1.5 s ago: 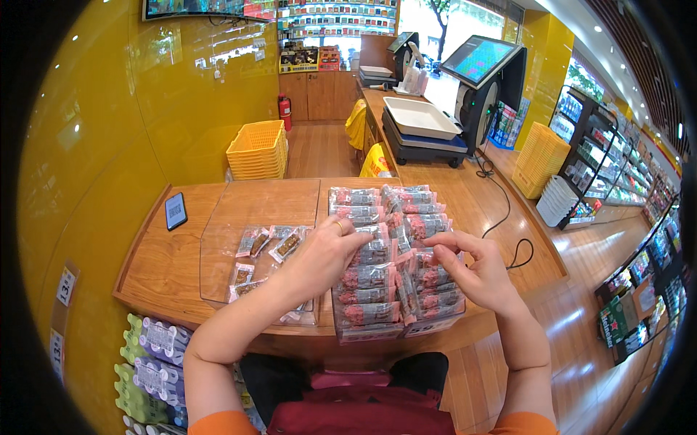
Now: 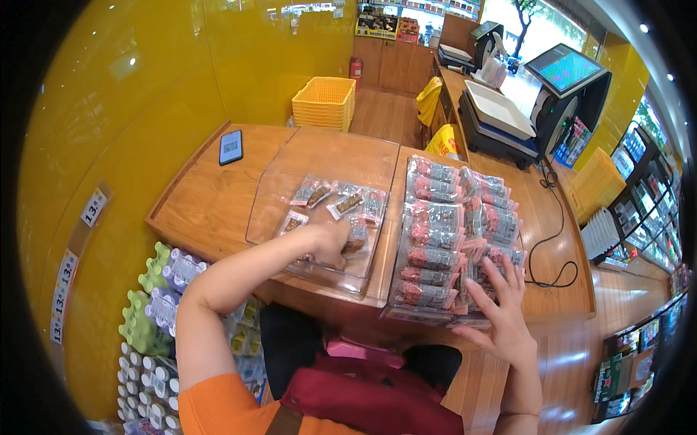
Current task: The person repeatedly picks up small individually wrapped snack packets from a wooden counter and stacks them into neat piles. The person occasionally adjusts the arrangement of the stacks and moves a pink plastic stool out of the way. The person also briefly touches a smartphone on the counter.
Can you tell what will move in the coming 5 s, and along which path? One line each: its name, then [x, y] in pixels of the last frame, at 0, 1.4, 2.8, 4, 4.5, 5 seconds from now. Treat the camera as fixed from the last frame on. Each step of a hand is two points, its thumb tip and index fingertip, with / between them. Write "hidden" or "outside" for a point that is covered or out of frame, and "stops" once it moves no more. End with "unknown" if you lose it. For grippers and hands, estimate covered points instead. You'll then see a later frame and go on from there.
pink and grey snack packet: hidden [500, 224] [517, 186] hidden hidden hidden
pink and grey snack packet: [351, 247] [416, 245] hidden hidden hidden hidden
pink and grey snack packet: [304, 191] [304, 191] [304, 191] hidden [339, 166] [482, 270]
pink and grey snack packet: [318, 196] [318, 196] [318, 196] [325, 192] [311, 166] [434, 246]
left hand: [346, 263]/[344, 228] [407, 230]/[431, 223] [452, 249]/[464, 211] [324, 207]/[316, 202] [333, 181]/[331, 165] [453, 282]/[454, 261]
right hand: [459, 325]/[468, 284] [519, 224]/[523, 191] [519, 201]/[509, 179] [587, 284]/[576, 265] [552, 303]/[542, 285] [513, 291]/[521, 259]

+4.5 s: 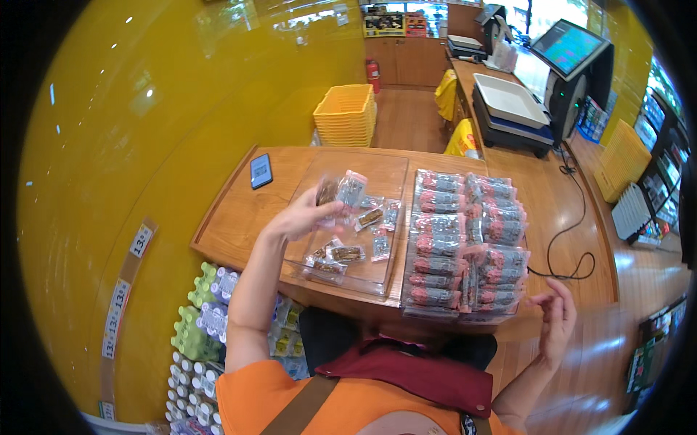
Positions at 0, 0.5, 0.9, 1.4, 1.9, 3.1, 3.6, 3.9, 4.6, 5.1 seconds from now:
pink and grey snack packet: [351, 189] [473, 274] [530, 259] [494, 236] [507, 241] hidden hidden hidden hidden hidden
pink and grey snack packet: [327, 194] [425, 256] [426, 272] [410, 260] [440, 244] [439, 200] [436, 204] [436, 204] hidden hidden
pink and grey snack packet: [369, 217] [369, 217] [369, 217] [369, 217] [369, 217] hidden [362, 212] [360, 214] [451, 219] [433, 249]
left hand: [347, 204]/[346, 187] [449, 286]/[451, 267] [431, 273]/[448, 272] [409, 252]/[416, 240] [426, 237]/[423, 234] [393, 194]/[390, 177] [355, 226]/[358, 214] [343, 218]/[349, 214] [419, 261]/[420, 246] [420, 267]/[424, 253]
right hand: [556, 298]/[547, 281] [507, 292]/[516, 260] [548, 264]/[545, 256] [520, 236]/[519, 230] [459, 269]/[459, 243] [457, 210]/[456, 185] [470, 211]/[471, 166] [458, 223]/[451, 180] [466, 224]/[460, 211] [448, 257]/[436, 236]

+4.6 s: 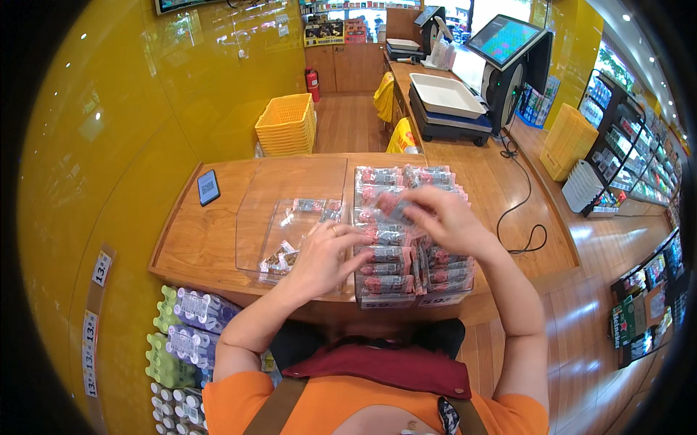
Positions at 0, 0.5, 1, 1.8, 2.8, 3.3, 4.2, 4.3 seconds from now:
pink and grey snack packet: [393, 206] [380, 238] hidden hidden [382, 215] stops
pink and grey snack packet: [298, 256] [298, 256] [298, 256] [298, 256] [298, 256] [305, 256] [314, 223] [316, 234]
left hand: [369, 251]/[368, 237] [370, 258]/[372, 243] [404, 207]/[392, 181] [403, 214]/[391, 189] [268, 255]/[255, 218] [301, 265]/[300, 245] [317, 240]/[319, 217] [321, 244]/[323, 218]
right hand: [408, 209]/[401, 199] [396, 244]/[381, 225] [395, 259]/[418, 207] [396, 264]/[413, 215] [493, 312]/[490, 300] [485, 311]/[481, 300] [476, 285]/[474, 271] [461, 282]/[460, 266]

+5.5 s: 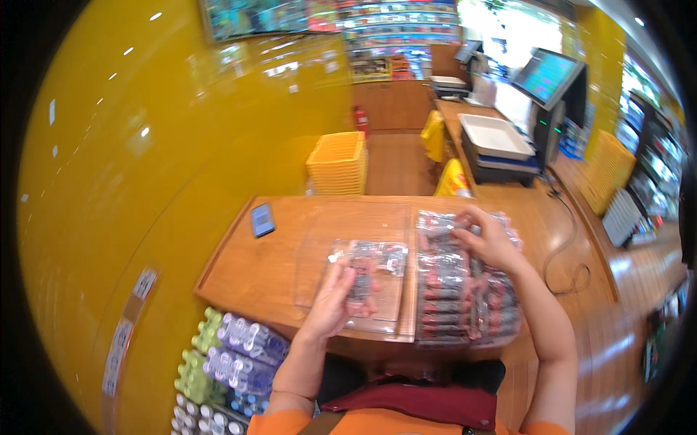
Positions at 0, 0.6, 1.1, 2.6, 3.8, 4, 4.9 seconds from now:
pink and grey snack packet: [360, 285] [392, 306] [396, 314] [444, 223] hidden hidden hidden
pink and grey snack packet: [369, 246] [369, 246] [369, 246] [373, 247] [409, 251] [377, 220] [498, 253]
left hand: [349, 269]/[363, 263] [388, 314]/[399, 293] [374, 324]/[380, 310] [365, 240]/[361, 239] [415, 255]/[415, 256] [388, 222]/[388, 219] [477, 281]/[478, 240]
right hand: [458, 234]/[460, 223] [422, 286]/[414, 258] [397, 318]/[392, 304] [465, 212]/[464, 197] [516, 249]/[510, 231] [525, 245]/[519, 223] [507, 271]/[496, 234]

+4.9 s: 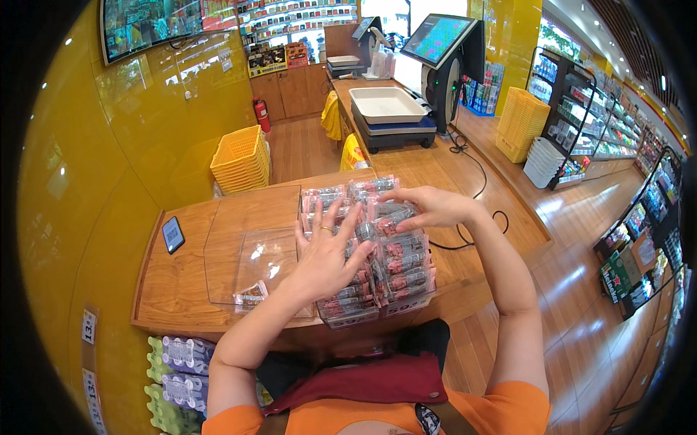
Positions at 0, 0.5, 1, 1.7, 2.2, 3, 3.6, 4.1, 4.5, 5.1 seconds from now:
pink and grey snack packet: [251, 301] [251, 301] [251, 301] [251, 301] [256, 297] [265, 291] [332, 309] [341, 284] [334, 212] [328, 221]
pink and grey snack packet: [254, 290] [254, 290] [254, 290] [254, 290] [258, 287] [263, 281] [334, 291] [325, 271] [242, 211] [307, 205]
left hand: [367, 248]/[358, 207] [384, 260]/[379, 227] [392, 255]/[383, 230] [380, 279]/[388, 264] [324, 238]/[315, 220] [264, 305]/[264, 273] [326, 324]/[322, 335] [307, 268]/[314, 246] [227, 222]/[226, 215] [286, 211]/[287, 205]
right hand: [398, 231]/[380, 197] [407, 225]/[400, 196] [415, 249]/[412, 219] [417, 245]/[416, 239] [410, 259]/[405, 218] [461, 238]/[459, 202] [345, 305]/[322, 286] [347, 291]/[341, 260] [356, 211]/[354, 205] [345, 235]/[338, 223]

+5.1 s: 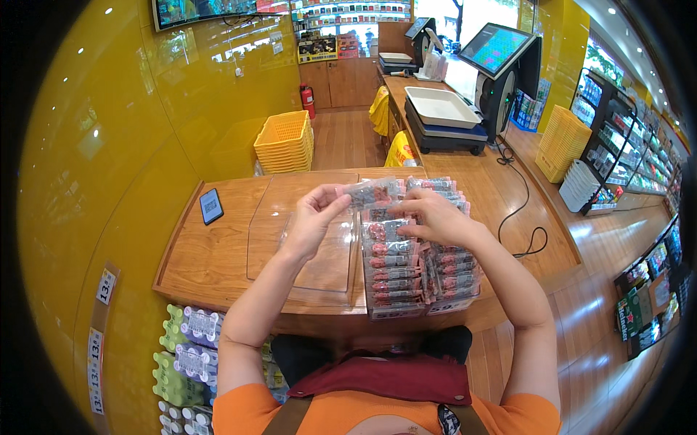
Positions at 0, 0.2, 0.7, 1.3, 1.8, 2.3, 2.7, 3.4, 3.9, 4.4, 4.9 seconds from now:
pink and grey snack packet: [370, 194] [386, 200] [389, 211] [393, 220] [393, 220] [393, 220] [393, 220] hidden hidden hidden hidden
pink and grey snack packet: hidden hidden hidden hidden hidden hidden hidden [387, 350] [404, 346] [383, 369] [404, 381]
left hand: [348, 197]/[348, 191] [365, 206]/[366, 202] [372, 209]/[366, 197] [379, 200]/[365, 181] [274, 322]/[281, 308] [268, 314]/[280, 312] [326, 394]/[334, 393] outside outside outside outside
right hand: [402, 229]/[396, 216] [432, 212]/[429, 205] [457, 223]/[451, 218] [464, 229]/[457, 222] [493, 314]/[486, 310] [467, 352]/[454, 347] [470, 365]/[461, 362] [426, 376]/[422, 366] [412, 354]/[411, 342] [387, 373]/[388, 369] [415, 387]/[411, 390]

